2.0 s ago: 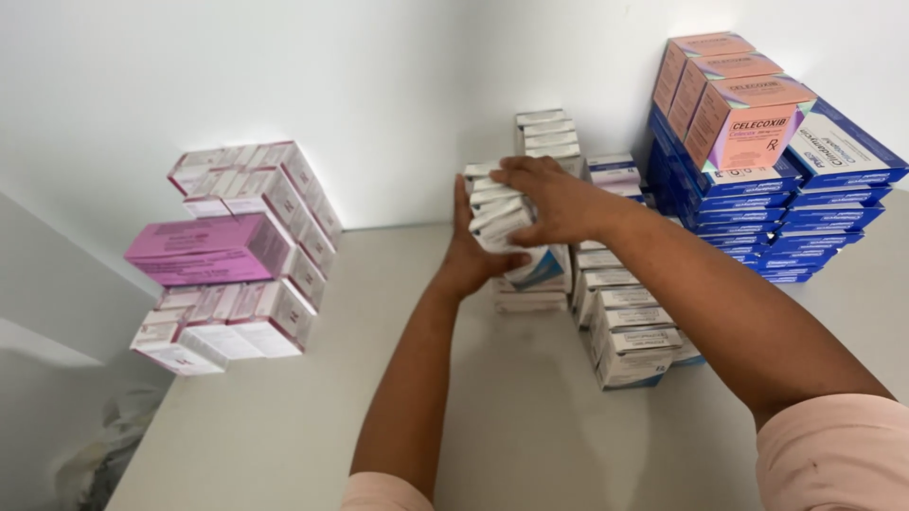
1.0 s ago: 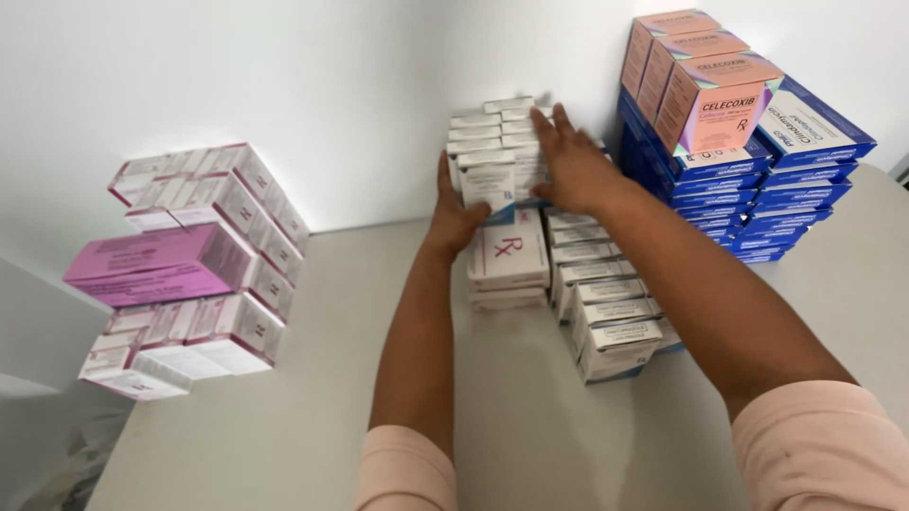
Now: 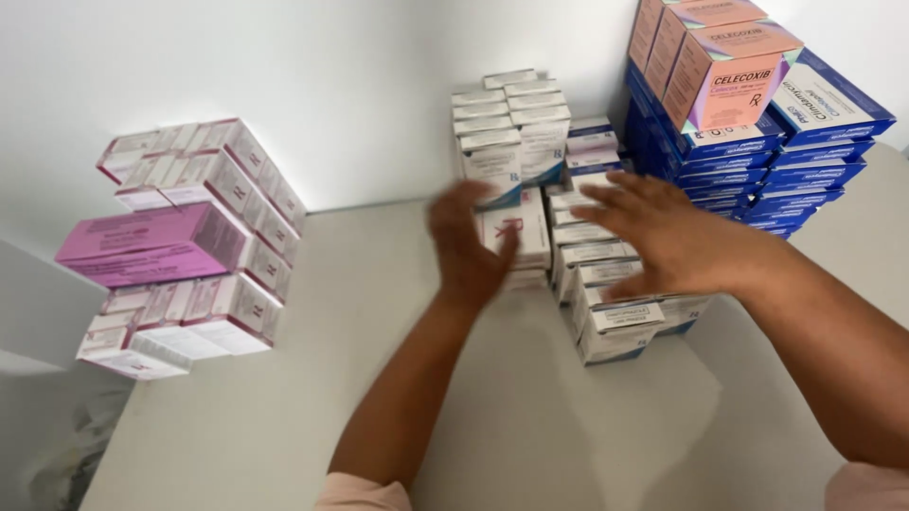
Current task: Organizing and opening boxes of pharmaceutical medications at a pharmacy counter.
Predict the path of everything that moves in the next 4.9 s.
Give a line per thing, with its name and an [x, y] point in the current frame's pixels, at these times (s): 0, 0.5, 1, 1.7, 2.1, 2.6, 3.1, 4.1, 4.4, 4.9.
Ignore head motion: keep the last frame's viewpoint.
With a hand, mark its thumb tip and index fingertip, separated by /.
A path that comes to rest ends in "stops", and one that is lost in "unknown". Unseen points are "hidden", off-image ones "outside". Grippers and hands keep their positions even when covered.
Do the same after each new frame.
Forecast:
white and teal pantoprazole box: [589, 255] [561, 252] [515, 247] [497, 193] [492, 169] stops
bunch of white and teal pantoprazole boxes: [615, 315] [613, 340] [615, 260] [564, 210] [504, 219] [489, 208] stops
bunch of white and teal pantoprazole boxes: [575, 219] [575, 219] [575, 219] [575, 219] [575, 219] [575, 219] [573, 258] [539, 193] [559, 193] [560, 185]
left hand: [512, 223]/[487, 186] [567, 323]/[580, 291] [474, 249]/[478, 206] [499, 220]/[453, 159] [426, 218]/[432, 195] [519, 271]/[468, 186] [518, 273]/[466, 192] [514, 267]/[458, 186] [511, 283]/[454, 186] [515, 272]/[458, 184]
right hand: [602, 292]/[569, 201] [630, 383]/[584, 286] [659, 288]/[615, 189] [562, 219]/[543, 144] [502, 234]/[486, 157] [522, 226]/[516, 158] [586, 281]/[539, 201] [548, 206]/[517, 138] [566, 223]/[538, 147] [585, 217]/[600, 147]

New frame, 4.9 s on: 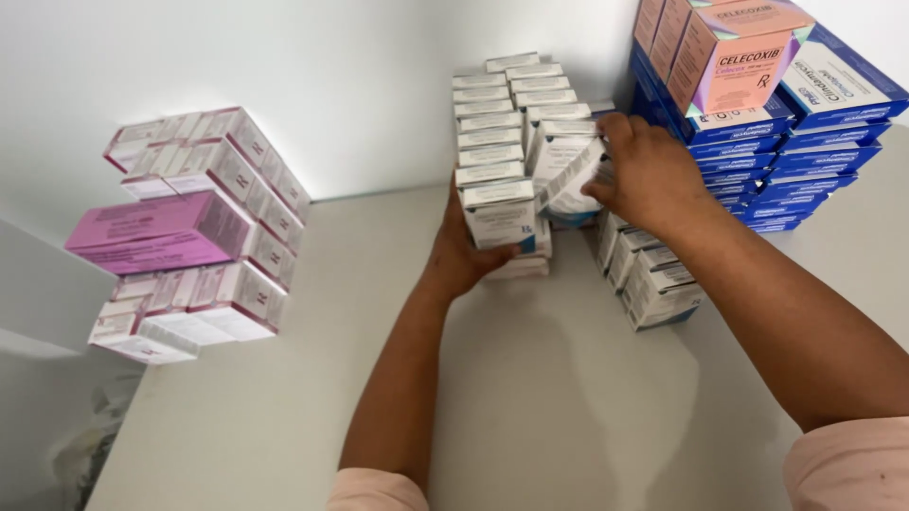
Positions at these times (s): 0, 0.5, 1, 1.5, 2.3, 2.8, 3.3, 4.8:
bunch of white and teal pantoprazole boxes: [493, 182] [477, 171] [485, 176] [482, 177] [496, 184] [490, 192] stops
bunch of white and teal pantoprazole boxes: [565, 159] [541, 153] [557, 158] [549, 153] [557, 133] stops
white and teal pantoprazole box: [500, 214] [484, 206] [495, 227] [486, 213] [502, 247] [570, 189] [560, 192] [553, 197]
bunch of white and teal pantoprazole boxes: [656, 281] [656, 281] [656, 281] [656, 281] [656, 281] [656, 281] [656, 281] [694, 282]
left hand: [520, 252]/[461, 161] [509, 242]/[450, 168] [516, 258]/[456, 159] [509, 248]/[449, 153] [510, 273]/[454, 165] [494, 267]/[449, 200] [500, 232]/[467, 246] [658, 358]/[610, 262]
right hand: [592, 195]/[608, 121] [533, 177]/[564, 88] [563, 196]/[599, 101] [549, 190]/[577, 108] [525, 263]/[529, 220] [587, 187]/[601, 151] [579, 194]/[601, 155] [688, 328]/[653, 228]

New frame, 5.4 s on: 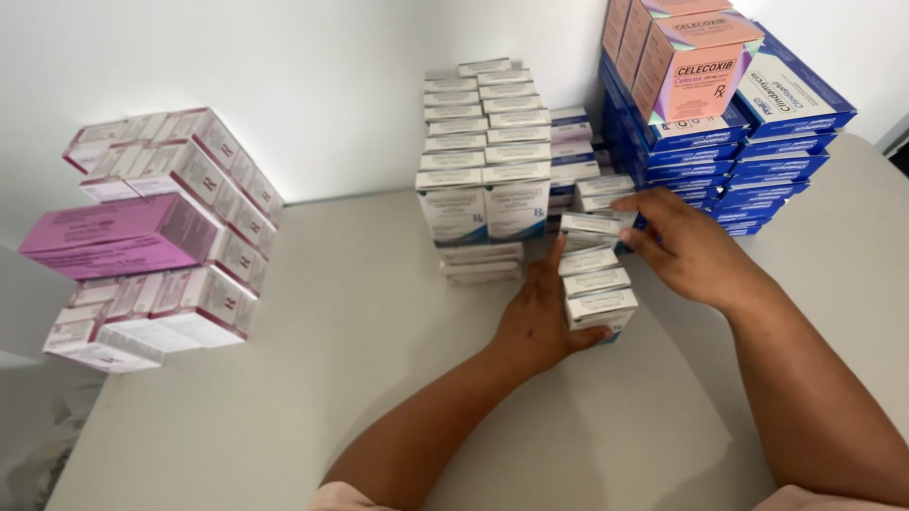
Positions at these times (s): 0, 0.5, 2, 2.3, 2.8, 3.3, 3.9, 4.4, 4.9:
bunch of white and teal pantoprazole boxes: [596, 291] [599, 312] [508, 386] [480, 356] [414, 287] [455, 278] [458, 274] [459, 278] [453, 299]
white and teal pantoprazole box: [591, 230] [591, 242] [540, 329] [508, 303] [492, 325] [500, 288] [508, 286] [516, 297] [522, 320]
pair of white and teal pantoprazole boxes: [605, 194] [603, 197] [543, 283] [511, 261] [505, 251] [505, 251] [505, 245] [513, 250] [509, 266]
left hand: [608, 339]/[557, 233] [593, 354]/[578, 253] [494, 432]/[519, 319] [475, 400]/[483, 288] [424, 325]/[400, 234] [470, 313]/[419, 233] [477, 319]/[420, 245] [478, 319]/[425, 243] [451, 287]/[403, 247]
right hand: [622, 237]/[617, 207] [628, 240]/[611, 198] [551, 310]/[541, 257] [529, 287]/[525, 241] [517, 337]/[503, 294] [526, 296]/[524, 272] [516, 313]/[530, 240] [537, 325]/[522, 256] [619, 356]/[601, 249]

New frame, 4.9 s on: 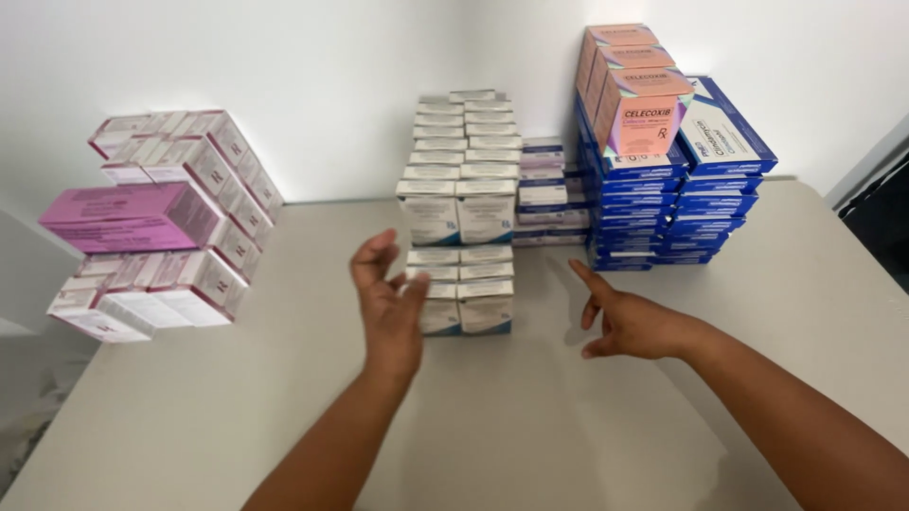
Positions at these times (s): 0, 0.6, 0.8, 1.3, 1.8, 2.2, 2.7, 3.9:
peach Celecoxib box: [643, 112] [643, 112] [643, 112] [659, 83] [565, 355] [542, 378] [549, 383] [540, 390]
left hand: [427, 276]/[387, 236] [610, 182]/[587, 145] [603, 137]/[577, 113] [656, 137]/[611, 78] [562, 386]/[526, 300] [554, 416]/[521, 334] [557, 425]/[521, 336] [553, 443]/[519, 363]
right hand: [579, 358]/[573, 258] [653, 199]/[684, 101] [665, 152]/[712, 59] [655, 140]/[712, 48] [589, 399]/[549, 318] [569, 408]/[542, 348] [563, 412]/[553, 359] [554, 356]/[540, 349]

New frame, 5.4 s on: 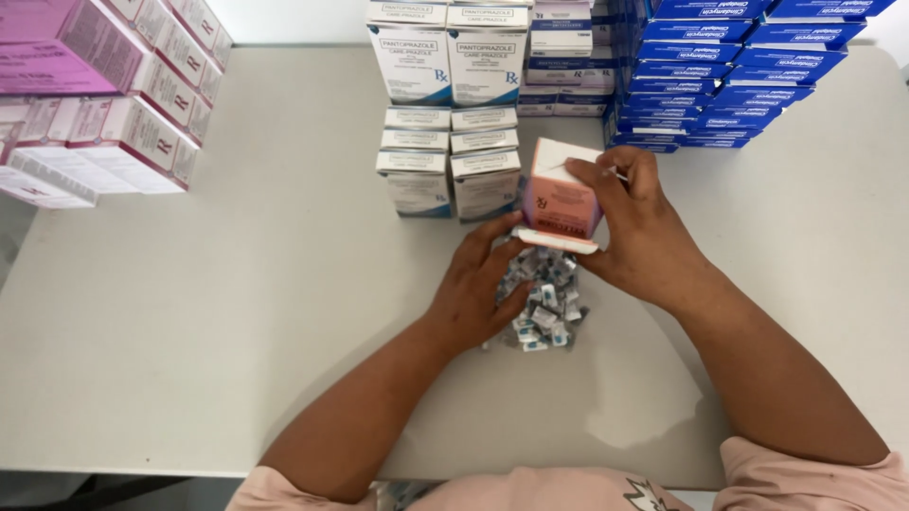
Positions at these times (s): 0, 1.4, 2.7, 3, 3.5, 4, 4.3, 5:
peach Celecoxib box: [562, 199] [579, 166] [573, 151] [555, 164] [547, 163] [558, 154] [555, 152] [569, 154]
left hand: [529, 286]/[525, 240] [520, 281]/[531, 259] [495, 254]/[500, 236] [495, 254]/[499, 235] [534, 261]/[550, 212] [550, 235]/[561, 179] [552, 235]/[562, 168] [564, 229]/[555, 168]
right hand: [572, 256]/[575, 168] [624, 134]/[610, 132] [597, 148]/[596, 145] [588, 156]/[591, 139] [564, 197]/[551, 159] [595, 190]/[616, 166] [583, 190]/[602, 172] [599, 186]/[599, 181]

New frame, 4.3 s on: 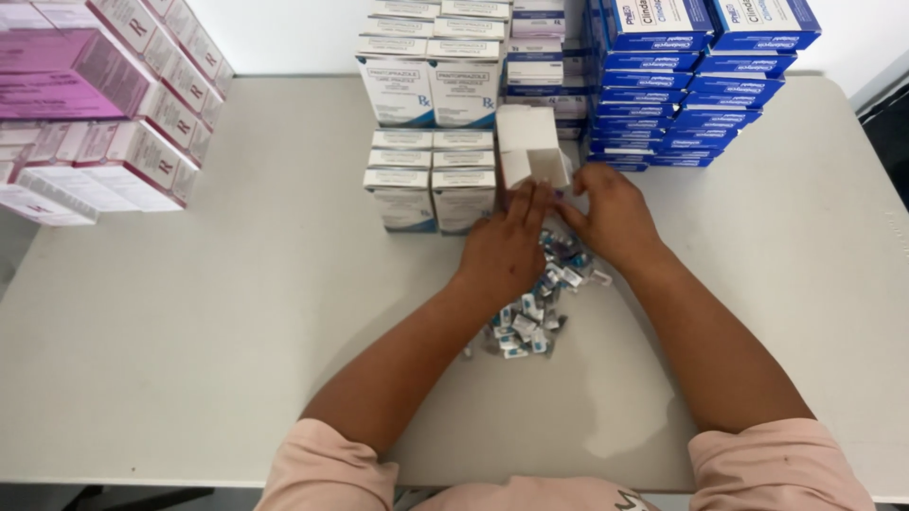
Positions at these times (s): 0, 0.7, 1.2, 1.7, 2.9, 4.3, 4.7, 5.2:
pile of small silver and blue blister packets: [540, 298] [540, 298] [540, 298] [516, 297] [521, 303] [518, 302] [514, 310] [515, 309]
left hand: [532, 248]/[539, 184] [544, 241]/[533, 184] [558, 239]/[536, 171] [483, 274]/[483, 263] [471, 263]/[479, 248] [469, 260]/[473, 248] [470, 266]/[473, 257] [484, 263]/[485, 243]
right hand: [561, 204]/[578, 187] [575, 200]/[575, 196] [567, 201]/[574, 165] [514, 252]/[507, 214] [575, 254]/[551, 224] [540, 238]/[530, 225] [504, 281]/[491, 256] [516, 265]/[503, 239]

